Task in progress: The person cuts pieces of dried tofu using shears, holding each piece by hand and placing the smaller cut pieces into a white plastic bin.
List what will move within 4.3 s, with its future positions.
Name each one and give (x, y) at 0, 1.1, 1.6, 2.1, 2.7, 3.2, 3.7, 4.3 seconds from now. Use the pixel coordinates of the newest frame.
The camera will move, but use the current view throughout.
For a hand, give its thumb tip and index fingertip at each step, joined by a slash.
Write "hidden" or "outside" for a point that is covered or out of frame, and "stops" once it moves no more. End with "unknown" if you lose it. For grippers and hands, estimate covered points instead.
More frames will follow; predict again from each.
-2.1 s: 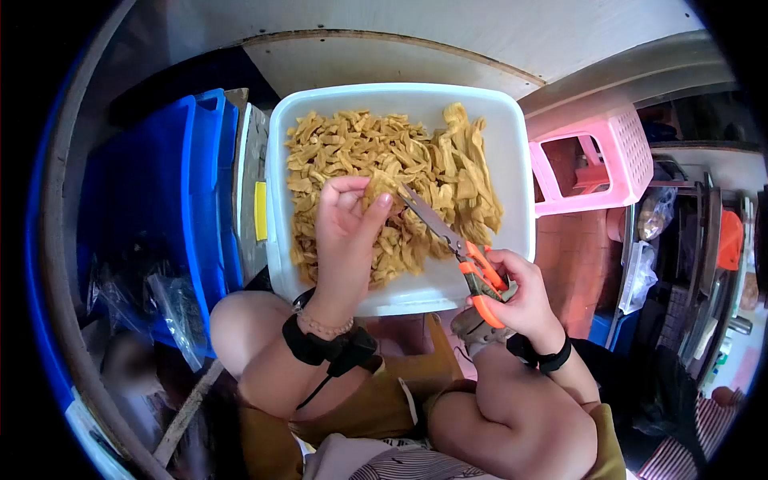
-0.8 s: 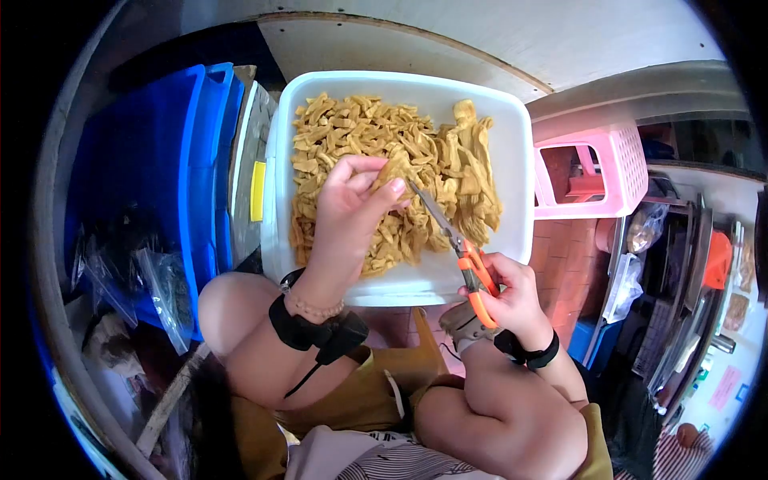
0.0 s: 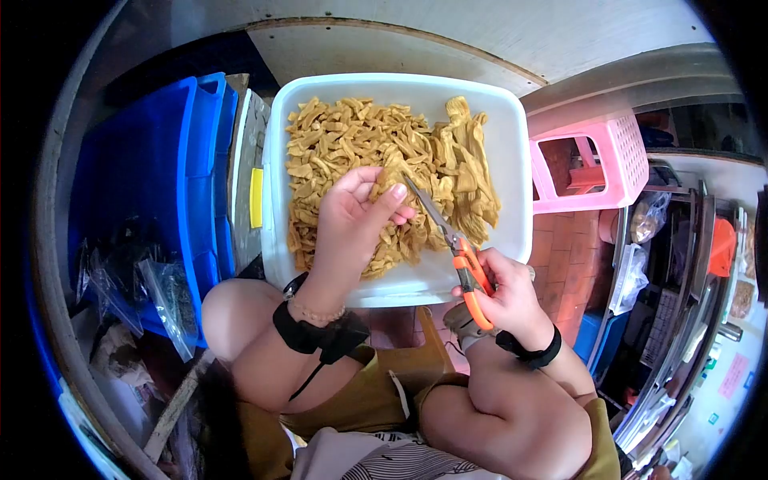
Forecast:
dried tofu piece: (391, 179) (404, 198) (413, 202) (387, 168) (404, 182) (412, 193) (419, 201) (422, 198)
left hand: (402, 185)/(399, 173) (411, 197)/(408, 183) (416, 206)/(415, 189) (385, 171)/(386, 157) (407, 191)/(394, 184) (411, 203)/(402, 191) (417, 213)/(410, 201) (413, 203)/(416, 186)
right hand: (455, 290)/(479, 273) (459, 284)/(480, 271) (459, 289)/(486, 276) (460, 290)/(485, 272) (459, 288)/(485, 268) (461, 288)/(488, 266) (463, 289)/(492, 270) (466, 288)/(484, 246)

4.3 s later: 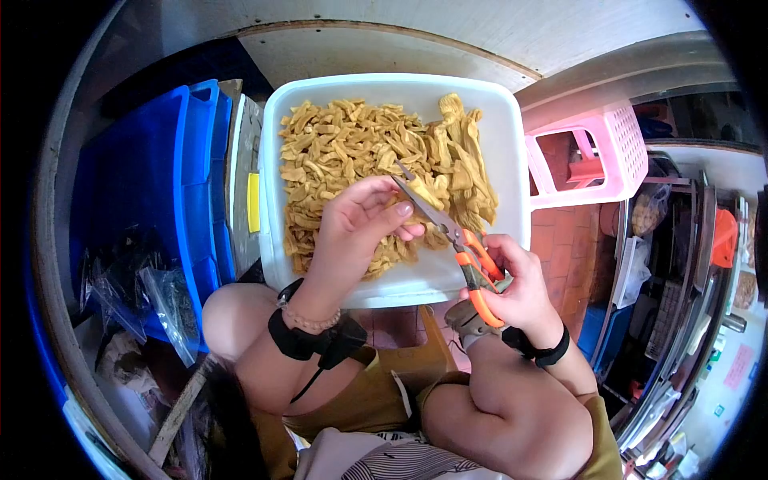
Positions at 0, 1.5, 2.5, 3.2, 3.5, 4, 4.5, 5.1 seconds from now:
dried tofu piece: (414, 198) (409, 208) (397, 184) (404, 193) (409, 204) (406, 191) (420, 211) (392, 181)
left hand: (404, 204)/(408, 186) (406, 206)/(409, 189) (389, 187)/(388, 171) (399, 201)/(366, 179) (407, 211)/(371, 187) (405, 199)/(393, 181) (421, 217)/(419, 206) (382, 181)/(381, 173)
right hand: (463, 288)/(480, 244) (459, 299)/(487, 252) (460, 300)/(485, 255) (457, 299)/(480, 259) (456, 296)/(481, 256) (460, 287)/(485, 265) (451, 291)/(482, 268) (454, 293)/(480, 261)

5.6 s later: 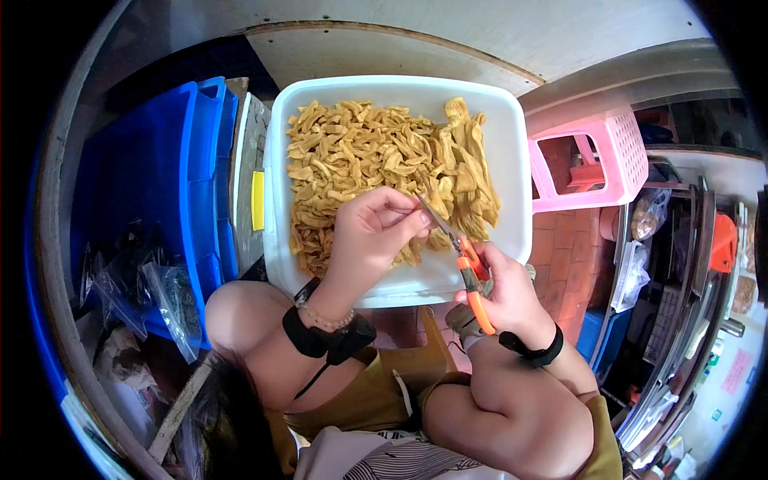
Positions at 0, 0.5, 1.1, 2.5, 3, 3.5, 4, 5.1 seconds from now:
dried tofu piece: (420, 211) (410, 191) (411, 192) (411, 200) (409, 195) (411, 199) (406, 190) (411, 202)
left hand: (423, 212)/(418, 207) (407, 202)/(398, 189) (408, 200)/(407, 185) (405, 195)/(360, 183) (407, 198)/(368, 181) (411, 211)/(390, 190) (396, 189)/(374, 176) (404, 196)/(374, 184)
right hand: (449, 296)/(473, 253) (454, 291)/(485, 271) (452, 287)/(483, 272) (448, 294)/(477, 270) (465, 291)/(489, 275) (461, 292)/(489, 276) (457, 296)/(487, 275) (450, 296)/(477, 269)

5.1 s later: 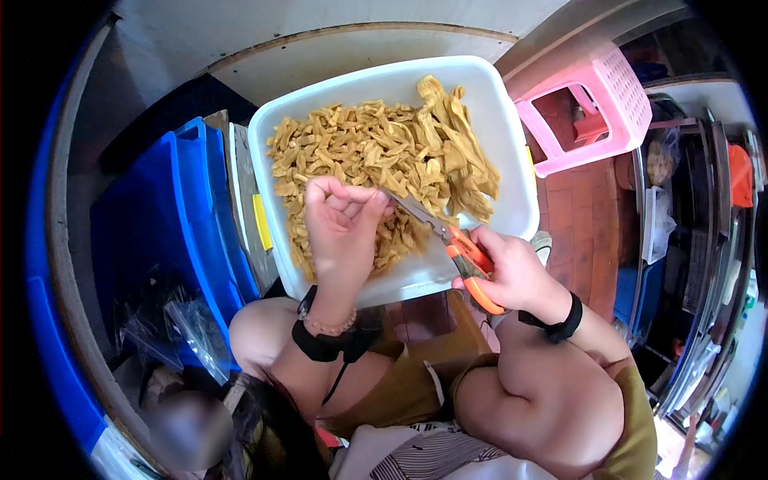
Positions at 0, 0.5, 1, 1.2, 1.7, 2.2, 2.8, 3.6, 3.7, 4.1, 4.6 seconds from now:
dried tofu piece: (388, 196) (395, 182) (391, 181) (387, 190) (384, 186) hidden hidden hidden hidden hidden hidden
left hand: (379, 191)/(346, 187) (383, 185)/(369, 168) (385, 186)/(393, 193) (383, 188)/(387, 193) (376, 182)/(382, 183) (388, 191)/(392, 199) (401, 205)/(398, 214) (382, 191)/(387, 203) (380, 192)/(384, 198) (382, 192)/(380, 188) (393, 199)/(390, 200)

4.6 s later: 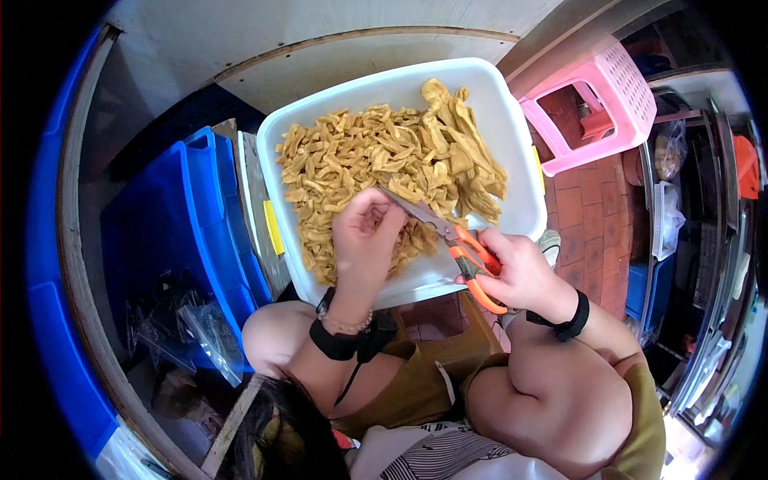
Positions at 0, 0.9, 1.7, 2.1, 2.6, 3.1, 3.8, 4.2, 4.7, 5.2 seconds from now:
orange-handled shears: (450, 234) (531, 190) (533, 175) (524, 191) (503, 192) (546, 181) (486, 212) (497, 196) (492, 202) (474, 224)
wide dried tofu strip: hidden (445, 142) (455, 135) (446, 145) (446, 145) (436, 153) (381, 190) (403, 200) (388, 201) (402, 208)
left hand: (400, 202)/(397, 204) (380, 189)/(380, 184) (425, 229)/(436, 196) (411, 213)/(404, 171) (407, 210)/(402, 171) (425, 204)/(409, 161) (370, 201)/(377, 164) (399, 189)/(409, 183) (389, 184)/(398, 180) (407, 202)/(417, 193)
right hand: (468, 275)/(488, 252) (562, 227)/(577, 190) (557, 215)/(572, 185) (560, 224)/(573, 190) (533, 223)/(546, 195) (572, 225)/(576, 188) (520, 249)/(531, 206) (520, 244)/(534, 200) (518, 244)/(533, 201) (493, 269)/(508, 232)

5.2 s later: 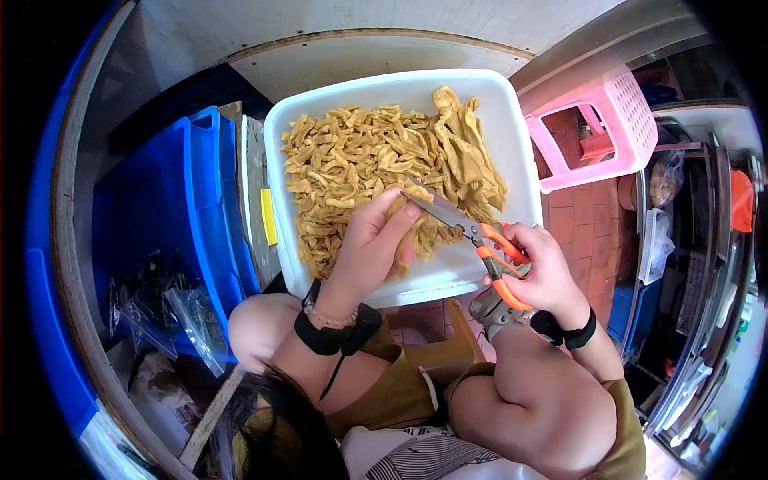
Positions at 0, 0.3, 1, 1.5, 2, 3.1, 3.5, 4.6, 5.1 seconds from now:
wide dried tofu strip: (408, 210) (412, 213) (407, 211) (398, 196) (402, 205) (409, 205) (398, 190) (418, 222) (416, 220)
left hand: (415, 205)/(424, 197) (423, 206)/(435, 204) (415, 206)/(417, 212) (400, 185)/(402, 183) (414, 198)/(415, 190) (410, 202)/(412, 211) (398, 189)/(406, 197) (425, 223)/(424, 228) (427, 212)/(435, 205)
right hand: (490, 278)/(507, 244) (481, 277)/(503, 249) (479, 281)/(499, 264) (479, 280)/(498, 263) (478, 280)/(494, 257) (475, 276)/(505, 270) (478, 288)/(507, 268) (476, 283)/(506, 265) (473, 290)/(494, 259)

